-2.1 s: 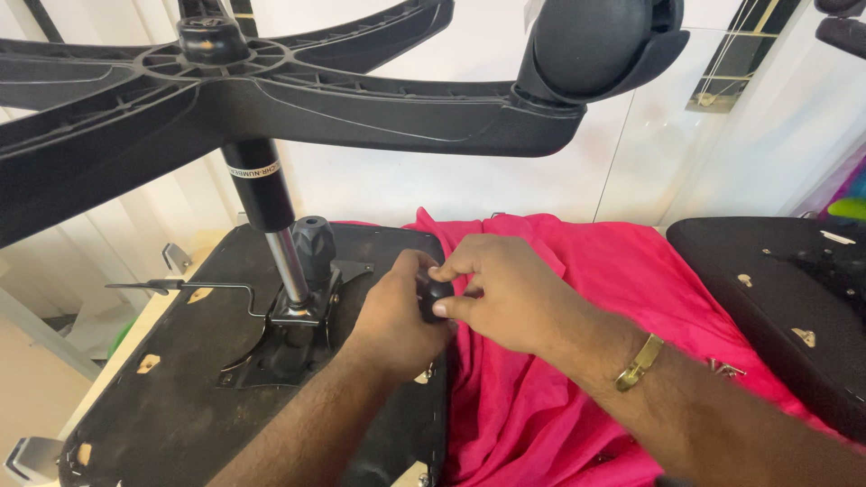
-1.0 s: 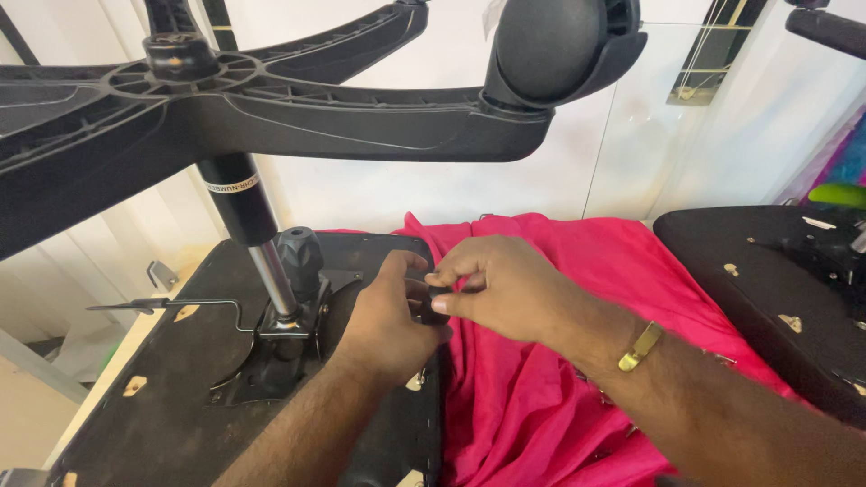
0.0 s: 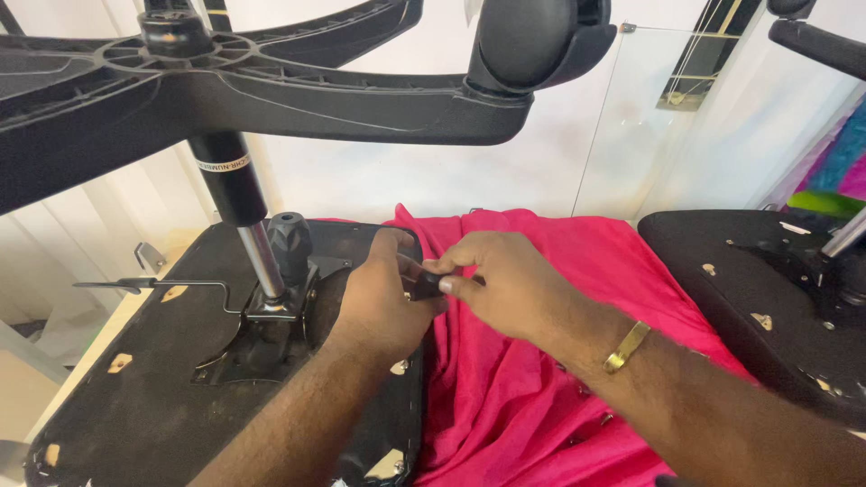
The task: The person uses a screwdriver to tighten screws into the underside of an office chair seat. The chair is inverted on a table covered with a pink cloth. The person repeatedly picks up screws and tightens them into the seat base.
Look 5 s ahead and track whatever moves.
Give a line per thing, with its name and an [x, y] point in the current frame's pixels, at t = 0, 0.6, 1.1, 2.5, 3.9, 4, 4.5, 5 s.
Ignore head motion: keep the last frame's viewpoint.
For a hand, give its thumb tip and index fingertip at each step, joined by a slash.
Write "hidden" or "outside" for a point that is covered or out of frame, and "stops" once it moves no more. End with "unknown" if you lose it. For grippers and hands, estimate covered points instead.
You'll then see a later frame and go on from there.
black-handled screwdriver: [428, 284] [426, 294] [426, 288] [423, 289] [411, 288] [409, 292] [402, 299] [416, 290]
left hand: [440, 304]/[408, 245] [437, 306]/[413, 249] [435, 304]/[408, 245] [439, 307]/[395, 241] [437, 308]/[391, 240] [436, 310]/[387, 245] [424, 311]/[384, 248] [432, 306]/[398, 249]
right hand: [444, 281]/[439, 273] [435, 288]/[419, 273] [438, 292]/[422, 271] [426, 297]/[406, 275] [413, 304]/[407, 280] [411, 304]/[403, 277] [412, 305]/[408, 286] [417, 303]/[425, 278]

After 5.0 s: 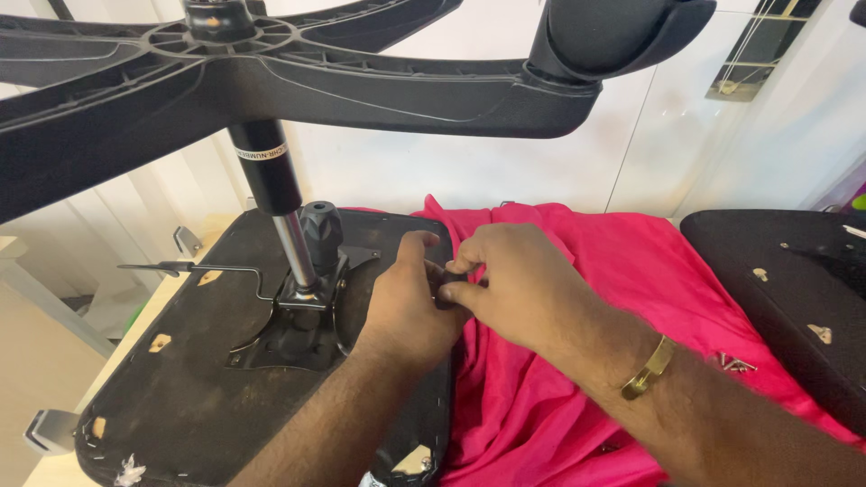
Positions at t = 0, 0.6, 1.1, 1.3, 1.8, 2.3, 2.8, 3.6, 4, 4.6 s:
black-handled screwdriver: [448, 284] [451, 280] [461, 285] [459, 284] [462, 282] [465, 273] [458, 277] [445, 283] [450, 277] [454, 274]
left hand: [462, 301]/[429, 242] [474, 307]/[436, 238] [473, 315]/[439, 241] [471, 309]/[444, 240] [467, 303]/[442, 233] [465, 301]/[443, 241] [475, 318]/[450, 238] [447, 311]/[437, 235] [453, 311]/[439, 237] [460, 305]/[437, 224]
right hand: [449, 297]/[456, 272] [449, 291]/[458, 275] [469, 296]/[463, 274] [455, 283]/[458, 272] [459, 289]/[468, 268] [458, 286]/[477, 273] [457, 286]/[476, 273] [448, 286]/[439, 261] [445, 290]/[457, 269] [441, 293]/[458, 271]

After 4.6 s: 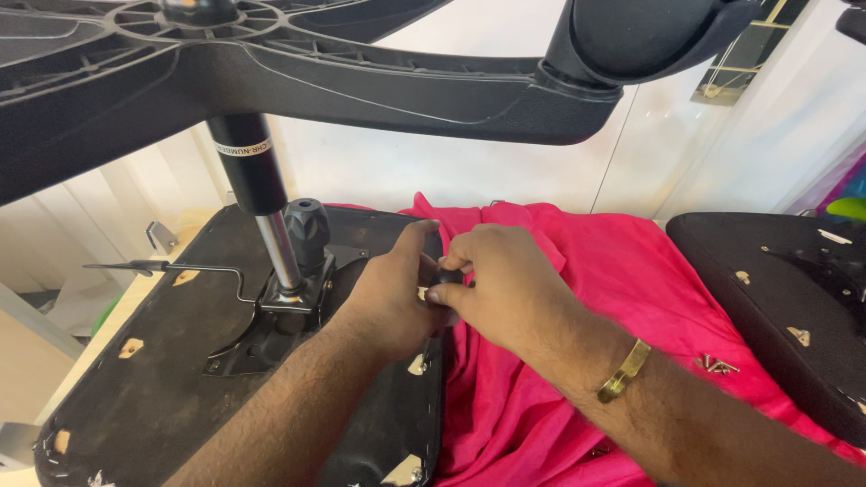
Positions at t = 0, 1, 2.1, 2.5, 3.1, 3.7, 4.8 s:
black-handled screwdriver: [448, 279] [449, 283] [442, 286] [437, 284] [447, 315] [566, 439] [602, 355]
left hand: [454, 311]/[431, 225] [459, 312]/[431, 213] [467, 319]/[441, 227] [386, 416]/[382, 332] [405, 464]/[385, 391] outside/[409, 440] outside/[359, 460]
right hand: [435, 299]/[452, 276] [454, 298]/[453, 275] [449, 305]/[460, 281] [429, 303]/[455, 276] [441, 287]/[474, 266] outside [594, 391]/[600, 400]

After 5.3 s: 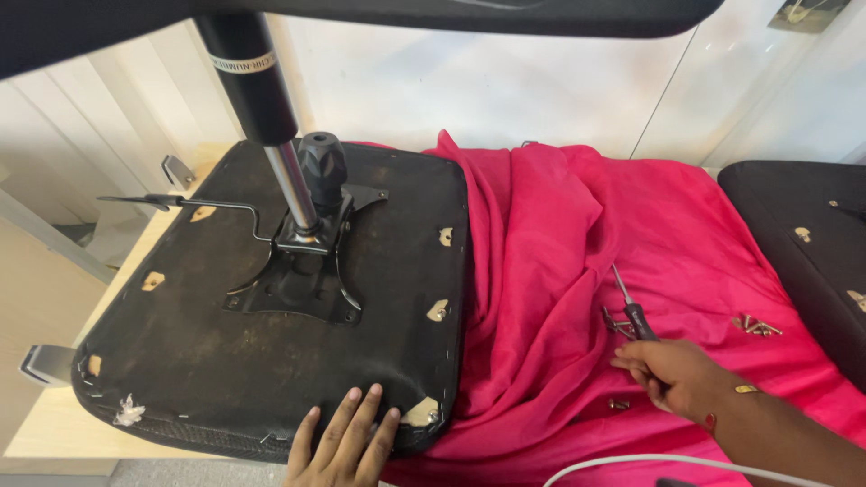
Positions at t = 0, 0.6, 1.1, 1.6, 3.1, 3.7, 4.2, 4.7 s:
black-handled screwdriver: [633, 311] [538, 349] [542, 367] [552, 365] [563, 359] [556, 350] stops
black office chair with wheeled base: [309, 233] [309, 233] [304, 234] [304, 222] [298, 232] [297, 229] [286, 234] [284, 243]
small metal screw: hidden [525, 395] [542, 420] hidden hidden [556, 398] stops
left hand: [390, 440]/[387, 406] [344, 420]/[340, 421] [359, 387]/[363, 399] [309, 397]/[298, 439] [320, 379]/[323, 411] [306, 368]/[313, 400] [251, 382]/[266, 418] [281, 400]/[271, 436]
right hand: [623, 352]/[621, 357] [526, 399]/[528, 397] [544, 419]/[546, 421] [556, 421]/[566, 424] [570, 411]/[571, 413] [557, 401]/[558, 398] [561, 401]/[563, 399] [563, 405]/[561, 400]

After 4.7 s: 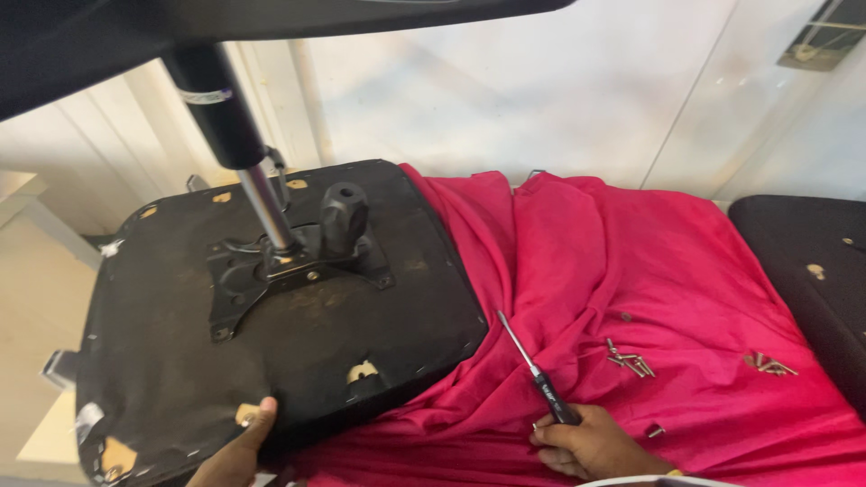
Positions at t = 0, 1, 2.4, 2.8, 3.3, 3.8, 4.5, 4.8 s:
black-handled screwdriver: [541, 380] [390, 321] [366, 320] [364, 345] [382, 347] [440, 335] [461, 314] [435, 332]
small metal screw: [534, 427] [387, 366] hidden hidden [361, 354] [363, 359] [375, 366] [374, 361]
left hand: [266, 401]/[256, 435] [377, 388]/[380, 363] [377, 371]/[379, 361] [374, 358]/[367, 355] [364, 357]/[364, 349] [365, 362]/[366, 352] [374, 370]/[376, 361] [374, 368]/[371, 365]
right hand: [540, 435]/[540, 429] [390, 372]/[387, 370] [381, 368]/[385, 367] [383, 391]/[388, 383] [391, 398]/[396, 386] [441, 372]/[454, 379] [480, 335]/[480, 297] [456, 352]/[448, 317]

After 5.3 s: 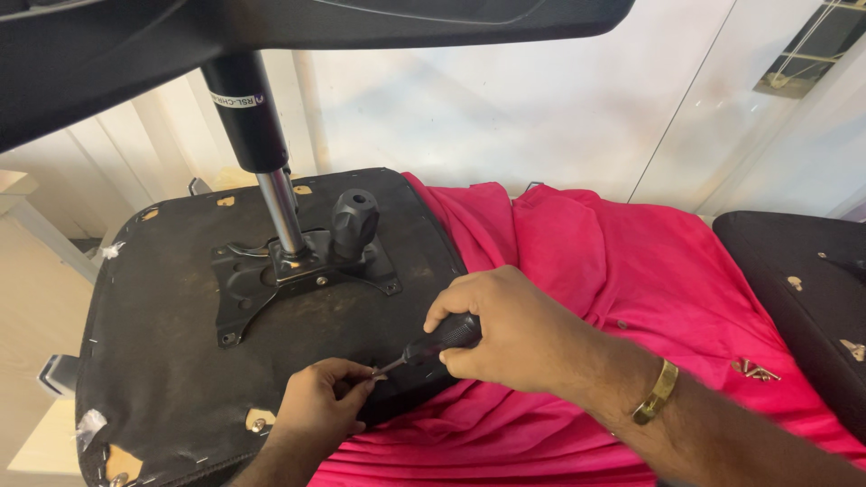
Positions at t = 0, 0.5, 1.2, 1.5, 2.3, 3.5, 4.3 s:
black-handled screwdriver: [426, 348] [396, 329] [392, 314] [395, 311] [377, 327] [368, 324] [363, 325]
right hand: [451, 359]/[432, 333] [406, 313]/[391, 302] [413, 259]/[393, 268] [416, 264]/[399, 266] [374, 304]/[367, 297] [365, 291]/[357, 294] [337, 314]/[339, 324]

